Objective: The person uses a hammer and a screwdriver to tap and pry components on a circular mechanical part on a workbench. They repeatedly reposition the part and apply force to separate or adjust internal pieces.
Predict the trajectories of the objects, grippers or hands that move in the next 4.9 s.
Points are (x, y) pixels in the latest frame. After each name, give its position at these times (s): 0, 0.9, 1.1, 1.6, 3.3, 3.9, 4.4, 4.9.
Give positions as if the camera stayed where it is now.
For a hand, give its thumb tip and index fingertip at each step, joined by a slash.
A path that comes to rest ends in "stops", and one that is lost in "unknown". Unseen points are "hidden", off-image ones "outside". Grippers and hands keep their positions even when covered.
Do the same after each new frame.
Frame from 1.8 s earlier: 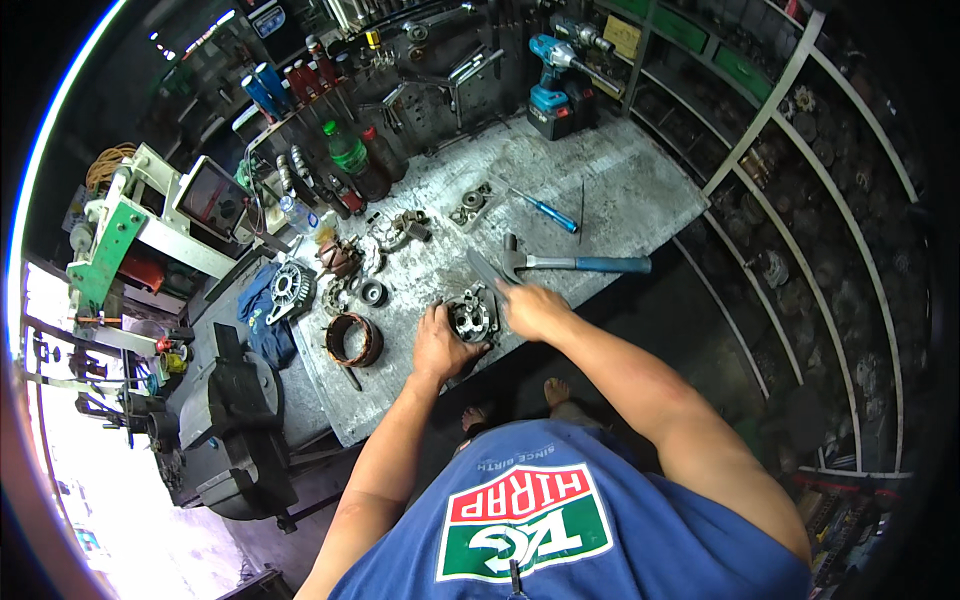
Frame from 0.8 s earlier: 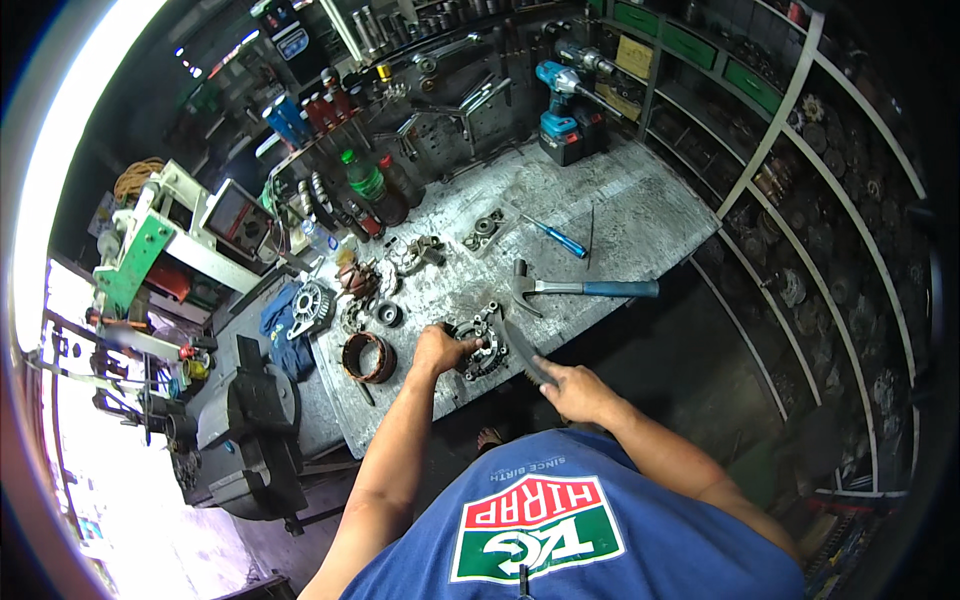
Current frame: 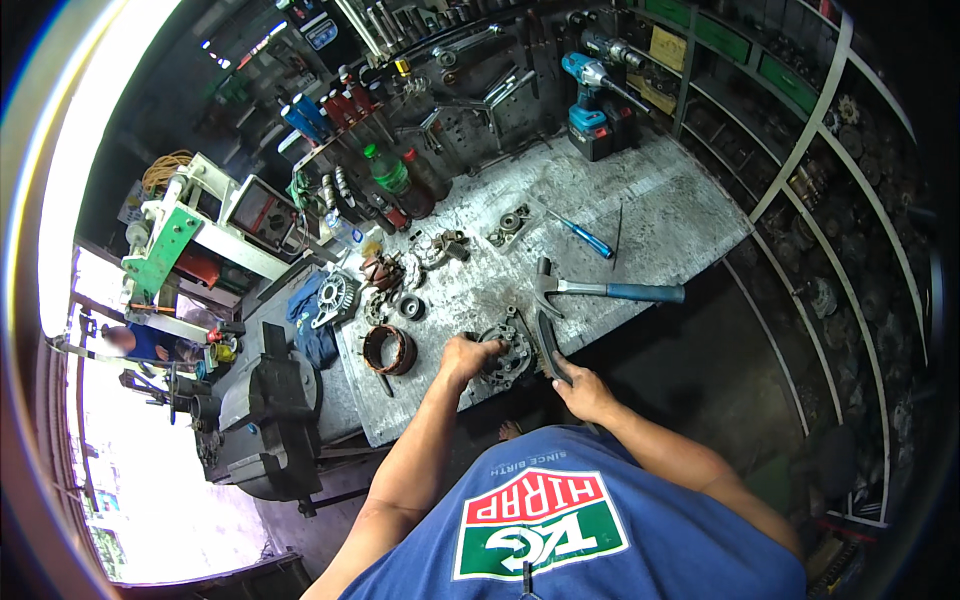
round metal alternator housing: (506, 354) (495, 338) (499, 338) (503, 338) (516, 317) (516, 321) (485, 335) (484, 336)
wire brush with gray handle: (550, 348) (523, 325) (558, 334) (580, 339) (564, 319) (562, 324) (563, 352) (500, 320)
left hand: (506, 346)/(476, 336) (498, 343)/(479, 332) (499, 346)/(479, 337) (501, 347)/(487, 336) (516, 329)/(503, 317) (510, 330)/(496, 315) (486, 346)/(464, 332) (484, 344)/(468, 334)
right hand: (554, 382)/(554, 351) (542, 358)/(537, 328) (572, 372)/(568, 341) (592, 369)/(587, 339) (579, 352)/(583, 332) (569, 347)/(567, 319) (575, 387)/(570, 349) (514, 361)/(511, 327)

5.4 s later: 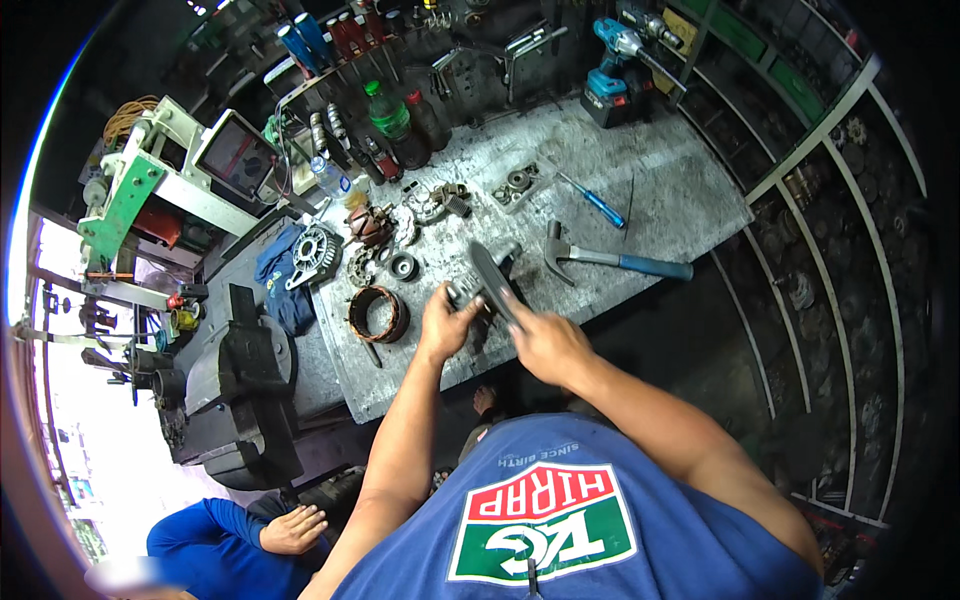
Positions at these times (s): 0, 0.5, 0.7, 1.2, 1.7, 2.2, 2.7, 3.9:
round metal alternator housing: (477, 285) (483, 289) (487, 284) (489, 277) (492, 280) (486, 276) (487, 299) (505, 319)
wire brush with gray handle: (497, 285) (480, 278) (548, 336) (556, 343) (565, 339) (568, 346) (581, 333) (560, 320)
left hand: (480, 300)/(461, 292) (485, 301)/(465, 289) (484, 297)/(469, 288) (489, 301)/(466, 292) (492, 303)/(468, 292) (475, 283)/(458, 276) (458, 294)/(478, 296) (500, 357)/(492, 306)
right hand: (515, 330)/(509, 292) (504, 320)/(495, 284) (574, 380)/(563, 344) (579, 386)/(568, 350) (581, 379)/(570, 344) (585, 378)/(579, 349) (590, 369)/(587, 334) (567, 353)/(568, 321)

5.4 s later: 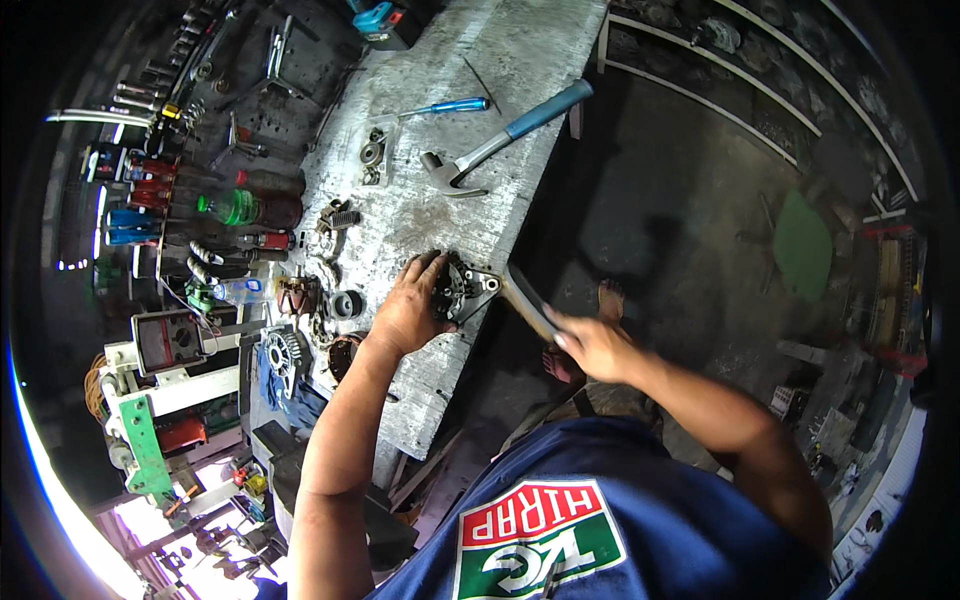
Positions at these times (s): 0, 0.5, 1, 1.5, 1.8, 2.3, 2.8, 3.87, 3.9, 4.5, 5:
wire brush with gray handle: (533, 306) (562, 332) (574, 332) (506, 258) (500, 261) (547, 313) (544, 275) (538, 283) (536, 279) (485, 258) (497, 235)
left hand: (451, 328)/(443, 251) (454, 328)/(443, 251) (457, 325)/(443, 251) (483, 297)/(442, 270) (484, 292)/(444, 265) (486, 294)/(445, 270) (488, 298)/(445, 275) (473, 297)/(422, 305) (473, 295)/(420, 306) (484, 309)/(428, 288) (488, 289)/(430, 270)
right hand: (563, 340)/(550, 310) (584, 350)/(563, 319) (610, 361)/(591, 332) (534, 309)/(528, 272) (538, 304)/(525, 268) (576, 341)/(558, 306) (588, 305)/(562, 273) (572, 299)/(539, 276) (580, 297)/(547, 273) (534, 259)/(505, 245) (536, 231)/(509, 212)

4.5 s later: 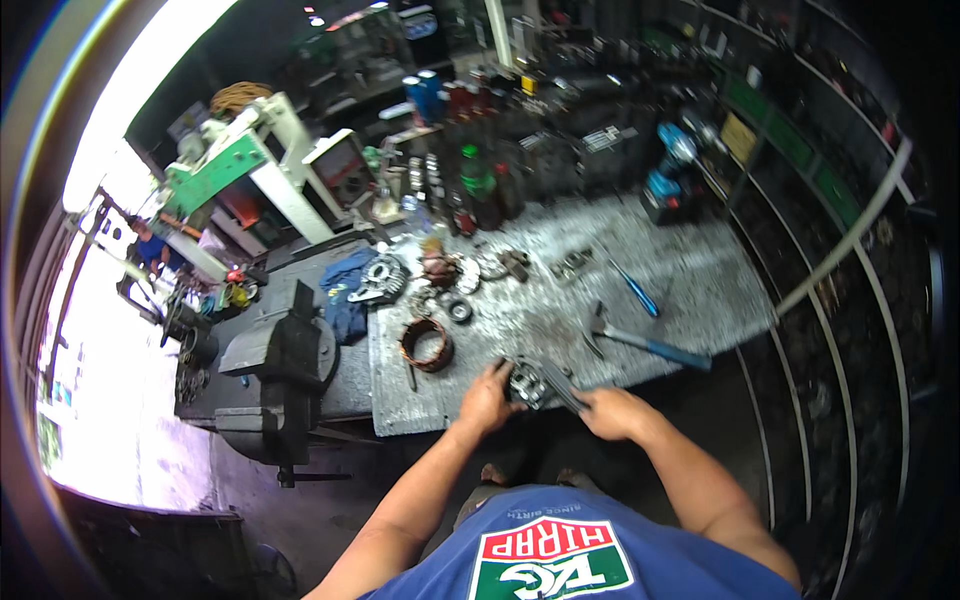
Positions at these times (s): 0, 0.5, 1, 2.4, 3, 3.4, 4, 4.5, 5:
round metal alternator housing: (528, 384) (534, 375) (527, 369) (520, 371) (512, 375) (519, 373) (523, 368) (506, 362) (504, 383)
wire brush with gray handle: (561, 387) (578, 383) (566, 359) (554, 362) (523, 355) (546, 362) (602, 421) (608, 404) (590, 395)
left hand: (521, 408)/(509, 361) (537, 402)/(522, 354) (530, 394)/(509, 352) (531, 390)/(493, 364) (524, 395)/(484, 368) (531, 395)/(490, 366) (523, 404)/(511, 346) (464, 355)/(502, 352) (474, 370)/(450, 373)
right hand: (584, 417)/(577, 392) (600, 405)/(597, 379) (592, 380)/(576, 358) (576, 387)/(564, 359) (553, 380)/(538, 364) (575, 385)/(558, 367) (620, 450)/(614, 423) (622, 436)/(625, 406) (606, 425)/(602, 393)

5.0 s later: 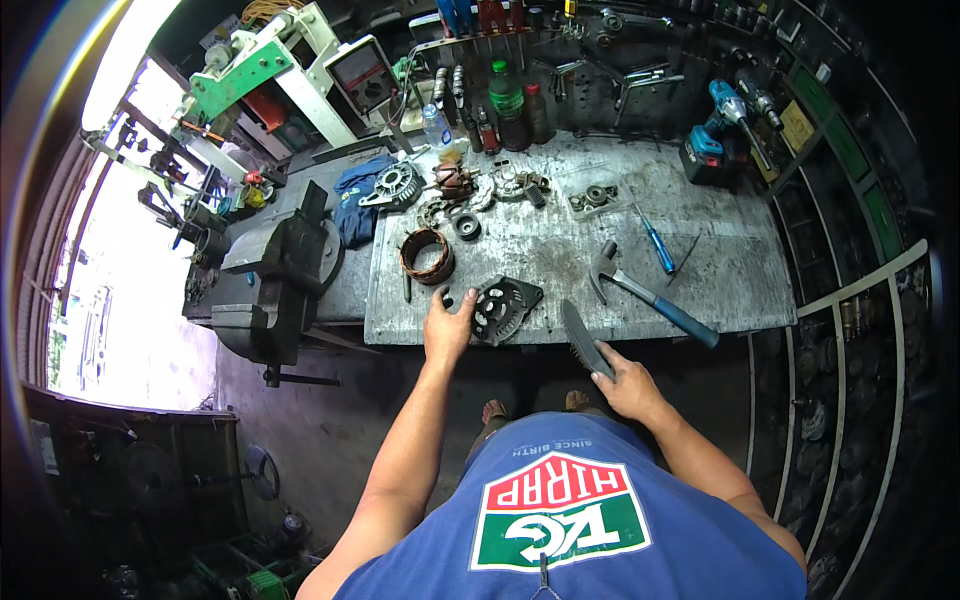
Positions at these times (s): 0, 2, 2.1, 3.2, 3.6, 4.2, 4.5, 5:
round metal alternator housing: (501, 309) (519, 321) (520, 320) (511, 313) (519, 315) (497, 314) (513, 303) (529, 304)
wire brush with gray handle: (585, 340) (557, 314) (550, 295) (522, 281) (552, 287) (587, 334) (583, 336) (563, 309)
left hand: (471, 290)/(449, 290) (524, 337)/(501, 291) (524, 336)/(500, 291) (523, 326)/(492, 284) (527, 326)/(498, 286) (491, 291)/(465, 285) (512, 276)/(500, 267) (536, 269)/(525, 268)
right hand: (595, 376)/(599, 341) (572, 361)/(571, 329) (557, 335)/(558, 304) (540, 320)/(535, 290) (560, 322)/(560, 293) (591, 370)/(597, 341) (600, 365)/(592, 326) (581, 351)/(572, 317)

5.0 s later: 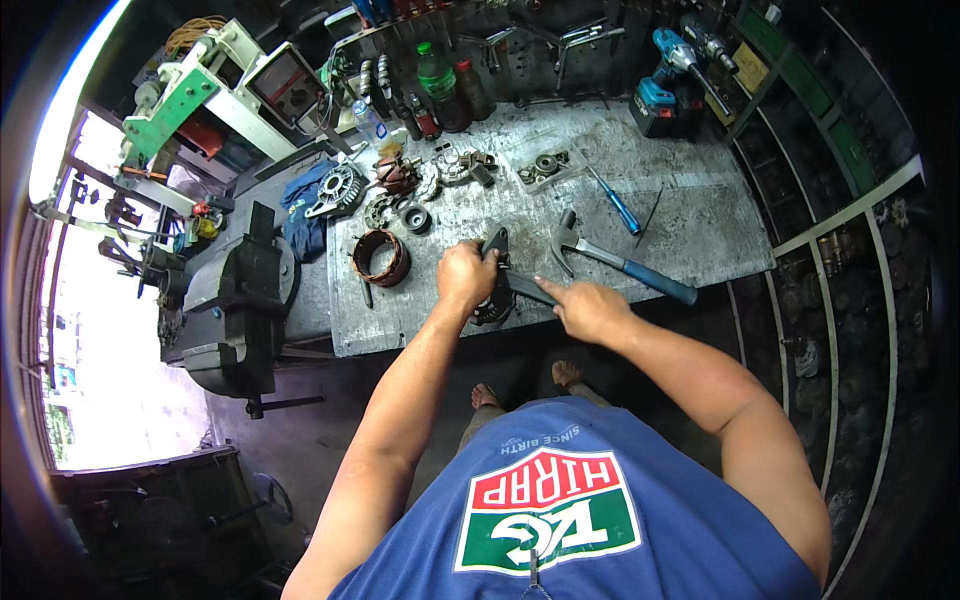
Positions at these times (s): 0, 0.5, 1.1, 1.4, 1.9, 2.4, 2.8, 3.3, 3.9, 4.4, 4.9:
round metal alternator housing: (494, 288) (492, 288) (488, 291) (485, 291) (481, 265) (478, 264) (488, 271) (480, 263) (482, 267) (482, 271) (467, 270)
wire brush with gray handle: (530, 288) (521, 325) (521, 327) (520, 310) (515, 283) (508, 297) (527, 289) (515, 302) (514, 304) (494, 318) (546, 308)
left hand: (495, 251)/(483, 252) (482, 264)/(472, 259) (469, 271)/(458, 273) (484, 260)/(478, 256) (465, 244)/(461, 237) (457, 250)/(452, 243) (481, 256)/(474, 250) (463, 256)/(459, 248) (463, 254)/(459, 248) (457, 259)/(450, 252) (439, 257)/(436, 254)
right hand: (554, 329)/(540, 295) (535, 350)/(525, 315) (541, 353)/(534, 317) (552, 334)/(535, 301) (534, 319)/(532, 279) (515, 328)/(513, 292) (545, 325)/(543, 290) (525, 328)/(522, 293) (522, 329)/(519, 290) (507, 349)/(495, 318) (555, 333)/(550, 295)

